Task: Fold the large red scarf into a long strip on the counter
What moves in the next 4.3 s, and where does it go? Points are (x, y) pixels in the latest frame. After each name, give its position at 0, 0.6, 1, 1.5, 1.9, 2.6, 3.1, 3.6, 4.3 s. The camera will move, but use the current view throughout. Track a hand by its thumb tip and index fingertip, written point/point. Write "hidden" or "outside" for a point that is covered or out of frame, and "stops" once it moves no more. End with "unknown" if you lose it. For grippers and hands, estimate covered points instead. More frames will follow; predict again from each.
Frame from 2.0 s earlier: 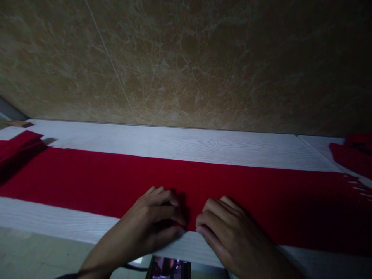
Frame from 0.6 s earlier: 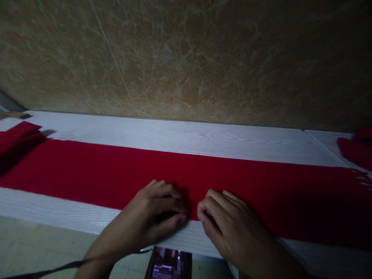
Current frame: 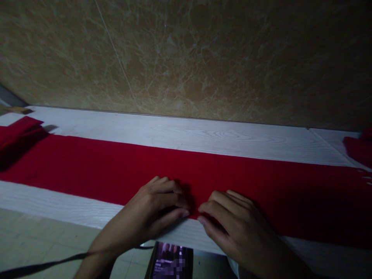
large red fringed scarf: (194, 184) (194, 185) (194, 185) (193, 185) (193, 186) (193, 189) (188, 182) (186, 185) (184, 185)
left hand: (187, 212)/(189, 215) (188, 212)/(189, 215) (185, 215)/(190, 212) (184, 215)/(187, 217) (183, 216)/(181, 221) (172, 203)/(175, 207) (198, 180)/(199, 153) (187, 175)/(195, 165) (189, 200)/(196, 167)
right hand: (201, 215)/(202, 218) (203, 213)/(202, 218) (202, 213)/(202, 220) (201, 216)/(203, 220) (204, 217)/(208, 227) (221, 217)/(216, 222) (201, 188)/(199, 153) (205, 189)/(198, 160) (197, 201)/(195, 159)

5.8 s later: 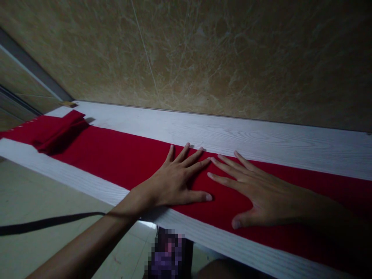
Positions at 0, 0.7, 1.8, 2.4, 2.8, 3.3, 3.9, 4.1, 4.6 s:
large red fringed scarf: (183, 178) (188, 184) (180, 188) (186, 189) (181, 186) (175, 181) (171, 176) (173, 176) (170, 183)
left hand: (213, 203)/(212, 158) (213, 207)/(212, 166) (205, 181)/(201, 159) (199, 174)/(194, 157) (197, 175)/(191, 155) (195, 174)/(190, 153) (188, 174)/(194, 163) (187, 177)/(197, 168) (304, 264)/(314, 246)
right hand: (231, 229)/(207, 175) (259, 257)/(230, 190) (271, 236)/(255, 184) (297, 218)/(263, 183) (285, 238)/(264, 180) (288, 242)/(266, 182) (342, 207)/(322, 174) (363, 209)/(345, 177) (333, 275)/(299, 204)

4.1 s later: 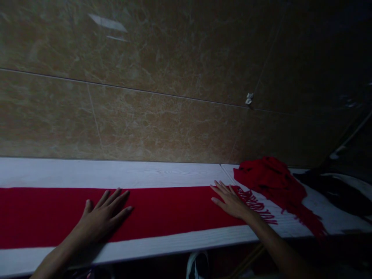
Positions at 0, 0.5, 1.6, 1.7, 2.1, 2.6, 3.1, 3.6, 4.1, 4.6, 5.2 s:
left hand: (122, 214)/(133, 205) (183, 236)/(190, 226) (187, 230)/(188, 231) (187, 228)/(189, 229) (140, 197)/(143, 188) (70, 203)/(79, 193) (100, 200)/(106, 186) (95, 201)/(98, 186) stops
right hand: (210, 199)/(209, 187) (193, 235)/(186, 206) (197, 229)/(191, 213) (197, 227)/(191, 213) (206, 206)/(200, 196) (213, 197)/(210, 187) (212, 196)/(210, 186) (215, 196)/(213, 186) (215, 195)/(213, 186) (217, 192)/(216, 185) (219, 191)/(221, 191)

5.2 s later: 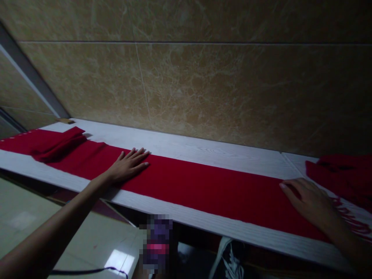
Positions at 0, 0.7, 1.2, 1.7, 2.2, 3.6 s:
left hand: (146, 164)/(148, 152) (146, 163)/(147, 152) (147, 164)/(148, 152) (147, 164)/(148, 152) (148, 164)/(148, 153) (136, 169)/(148, 165)
right hand: (281, 186)/(282, 185) (283, 185)/(285, 186) (282, 185)/(284, 187) (284, 185)/(286, 186) (284, 185)/(286, 186) (301, 184)/(299, 187)

